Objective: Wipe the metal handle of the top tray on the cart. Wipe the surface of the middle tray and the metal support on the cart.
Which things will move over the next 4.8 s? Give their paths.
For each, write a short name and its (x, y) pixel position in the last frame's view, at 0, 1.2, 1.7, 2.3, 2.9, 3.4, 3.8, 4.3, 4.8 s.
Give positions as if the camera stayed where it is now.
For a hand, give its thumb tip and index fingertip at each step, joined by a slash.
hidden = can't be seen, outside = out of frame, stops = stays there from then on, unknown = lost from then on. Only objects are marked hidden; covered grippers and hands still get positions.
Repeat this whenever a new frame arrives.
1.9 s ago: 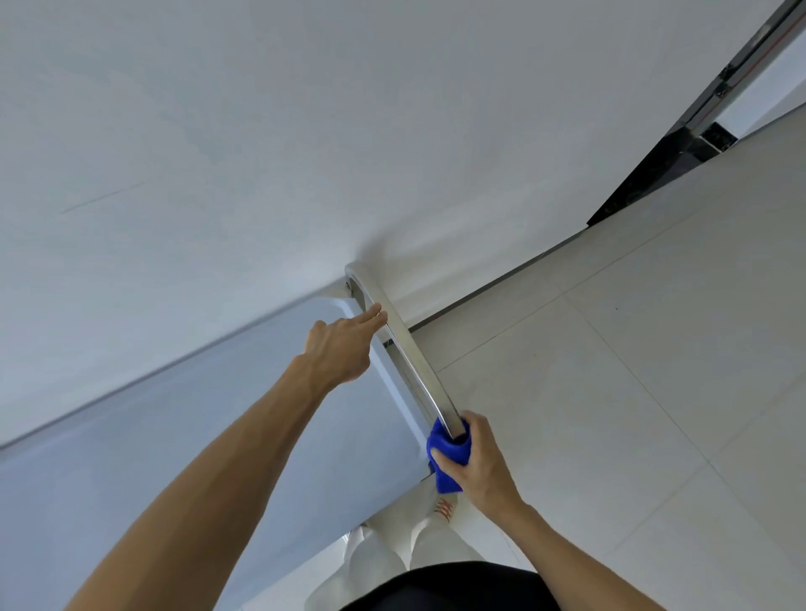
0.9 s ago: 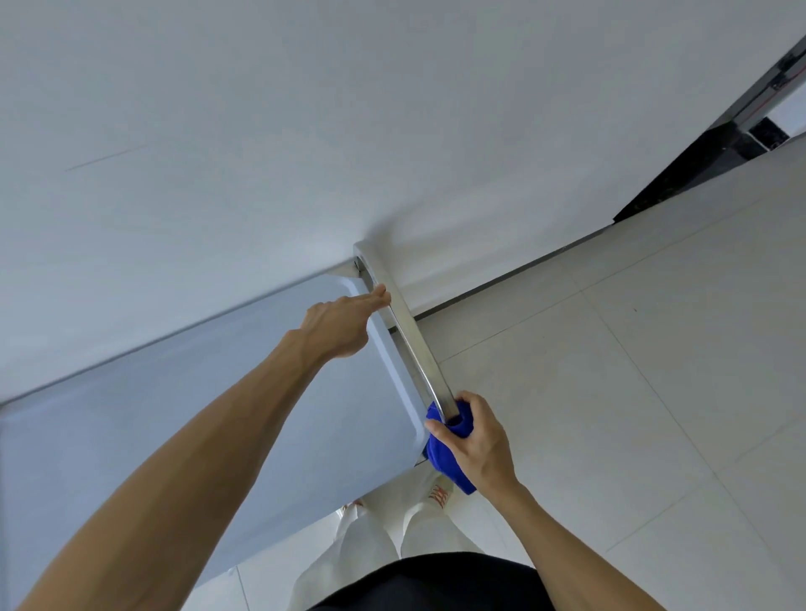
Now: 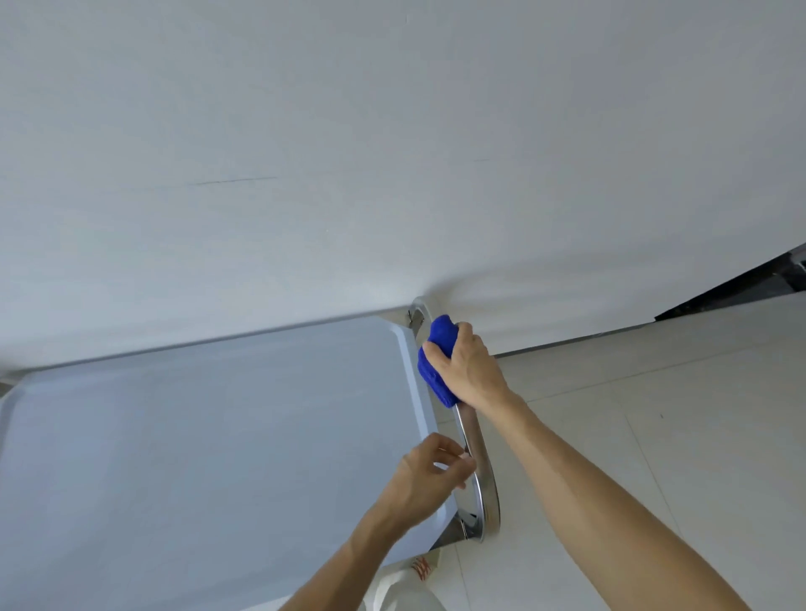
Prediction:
blue cleaning cloth: (438, 355) (415, 303) (362, 501) (340, 526) (334, 545) (334, 553) (360, 602) (319, 516) (372, 514)
left hand: (472, 459)/(465, 458) (383, 498)/(387, 493) (223, 574)/(237, 555) (217, 594)/(227, 555) outside/(219, 574) outside (233, 579)/(232, 548) (237, 590)/(236, 547) (238, 586)/(229, 534)
right hand: (427, 343)/(454, 337) (416, 317)/(418, 287) (364, 510)/(360, 465) (329, 539)/(342, 502) (335, 558)/(340, 533) (332, 568)/(340, 540) (364, 608)/(367, 608) (309, 526)/(318, 507) (367, 522)/(371, 503)

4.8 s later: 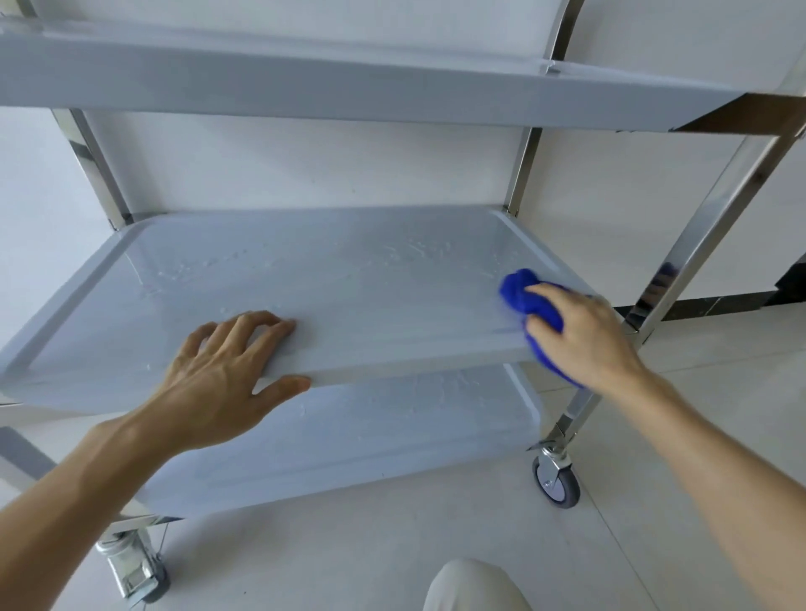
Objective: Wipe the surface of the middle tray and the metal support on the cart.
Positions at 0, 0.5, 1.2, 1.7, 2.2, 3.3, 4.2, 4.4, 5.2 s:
blue cleaning cloth: (534, 309) (365, 325) (422, 336) (552, 320) (331, 343) (66, 378) (52, 383) (81, 372) (84, 380)
left hand: (302, 372)/(287, 322) (283, 381)/(279, 321) (274, 389)/(274, 331) (296, 373)/(285, 324) (239, 368)/(264, 305) (122, 436)/(109, 335) (117, 427)/(78, 337) (170, 391)/(125, 321) outside
right hand: (530, 317)/(527, 297) (368, 353)/(368, 313) (425, 392)/(422, 316) (541, 371)/(542, 295) (329, 409)/(321, 316) (450, 305)/(436, 295) (445, 312)/(436, 301) (444, 309)/(436, 300) (86, 452)/(56, 320)

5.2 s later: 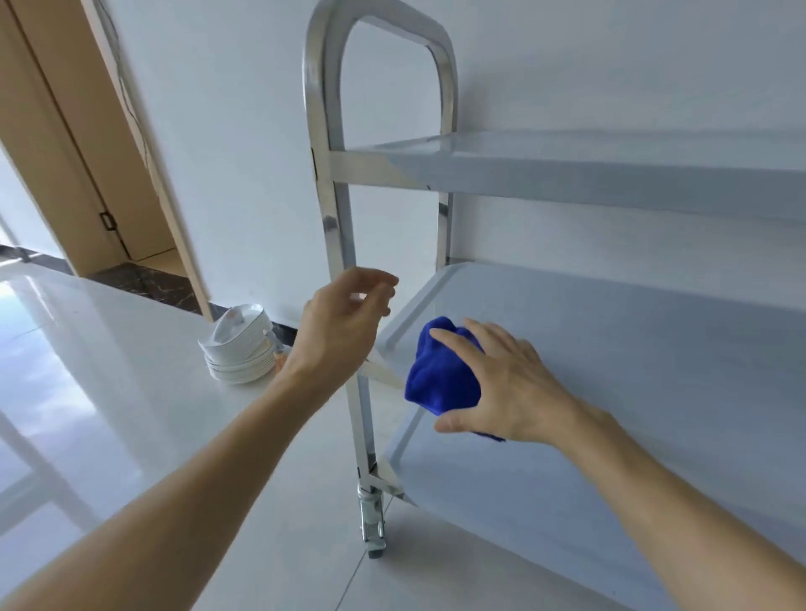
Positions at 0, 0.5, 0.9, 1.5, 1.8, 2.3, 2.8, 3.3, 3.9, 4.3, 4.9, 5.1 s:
blue cleaning cloth: (442, 372) (399, 299) (322, 224) (334, 265) (334, 270) (421, 275) (442, 342) (436, 329) (463, 320) (405, 297) (465, 295) (398, 325)
left hand: (382, 286)/(398, 281) (288, 245)/(304, 232) (210, 231)/(222, 216) (242, 240)/(256, 227) (246, 238)/(260, 225) (317, 267)/(334, 261) (345, 292)/(326, 287) (351, 256)/(351, 286) (348, 262)/(339, 284) stops
right hand: (432, 422)/(437, 326) (386, 292)/(398, 280) (309, 186)/(333, 187) (303, 253)/(342, 235) (303, 275)/(344, 241) (398, 282)/(411, 246) (430, 346)/(437, 328) (426, 328)/(435, 323) (464, 331)/(464, 308) (393, 306)/(394, 295) (456, 305)/(460, 289) (394, 342)/(388, 317)

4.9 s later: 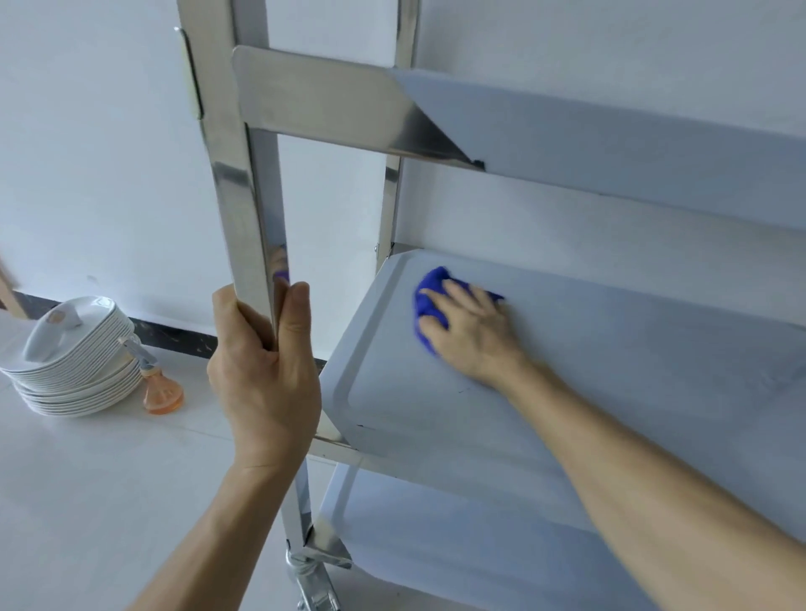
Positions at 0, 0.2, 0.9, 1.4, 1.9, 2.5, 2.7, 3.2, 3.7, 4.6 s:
blue cleaning cloth: (436, 300) (362, 360) (466, 339) (465, 275) (403, 261) (528, 276) (467, 296) (570, 302) (668, 360) (682, 403)
left hand: (290, 286)/(267, 329) (291, 281)/(273, 323) (429, 346)/(445, 342) (426, 348)/(424, 348) (421, 345)/(422, 345) (448, 355)/(453, 339) (451, 355)/(456, 338) (453, 353)/(461, 339) (451, 355)/(461, 342) (442, 354)/(454, 339)
right hand: (426, 314)/(425, 290) (362, 390)/(342, 345) (463, 352)/(450, 313) (461, 281)/(459, 263) (400, 267)/(395, 251) (515, 287)/(516, 276) (469, 314)/(459, 290) (561, 316)/(556, 297) (672, 381)/(660, 345) (686, 424)/(664, 378)

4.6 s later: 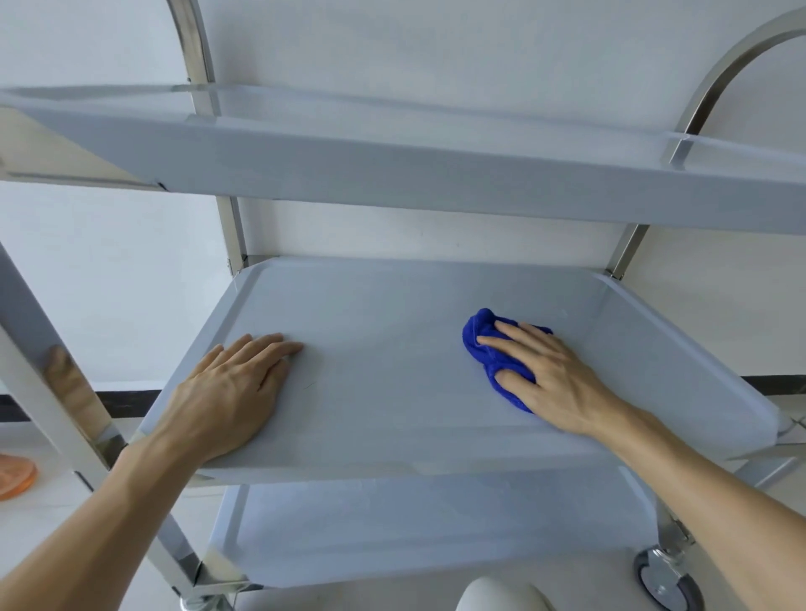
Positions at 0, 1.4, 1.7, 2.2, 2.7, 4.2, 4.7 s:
blue cleaning cloth: (496, 353) (338, 335) (289, 335) (376, 350) (447, 316) (460, 342) (499, 269)
left hand: (281, 357)/(299, 340) (161, 387)/(200, 368) (128, 397)/(165, 371) (283, 363)/(286, 342) (306, 357)/(309, 333) (305, 343)/(310, 327) (304, 341)/(309, 321)
right hand: (500, 369)/(483, 335) (334, 356)/(324, 324) (282, 357)/(277, 323) (384, 373)/(369, 336) (438, 335)/(433, 309) (458, 367)/(446, 333) (479, 278)/(486, 278)

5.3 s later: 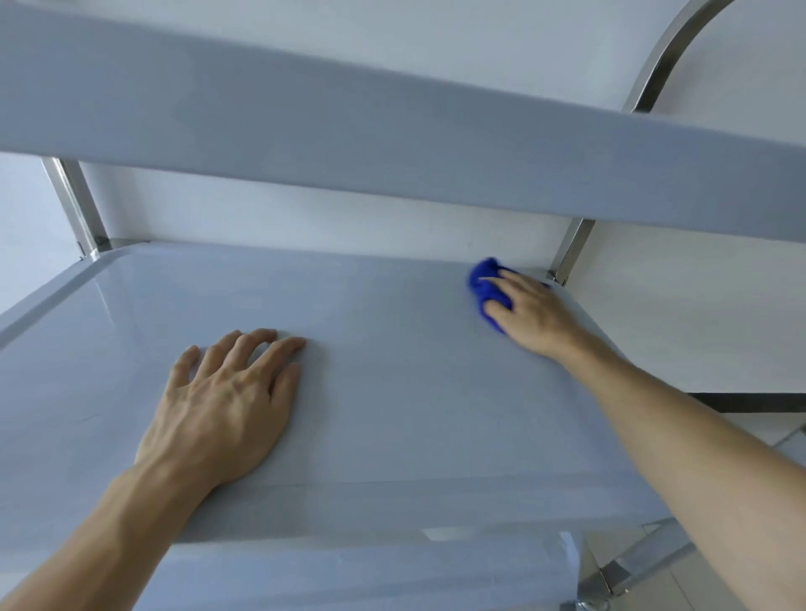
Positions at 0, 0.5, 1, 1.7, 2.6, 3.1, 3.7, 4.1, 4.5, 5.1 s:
blue cleaning cloth: (491, 287) (507, 355) (714, 455) outside outside (776, 486) (709, 532) (683, 541) (651, 556) outside
left hand: (287, 360)/(299, 330) (292, 365)/(303, 338) (559, 458)/(530, 421) (540, 454)/(522, 421) (525, 440)/(524, 416) (538, 456)/(528, 444) (559, 470)/(548, 452) (576, 486)/(555, 456) (561, 487)/(584, 466) (445, 566)/(460, 562)
right hand: (490, 303)/(487, 283) (488, 386)/(490, 352) (749, 419)/(717, 414) outside outside (730, 483)/(789, 437) (659, 505)/(738, 497) (649, 515)/(693, 515) (619, 546)/(661, 531) outside

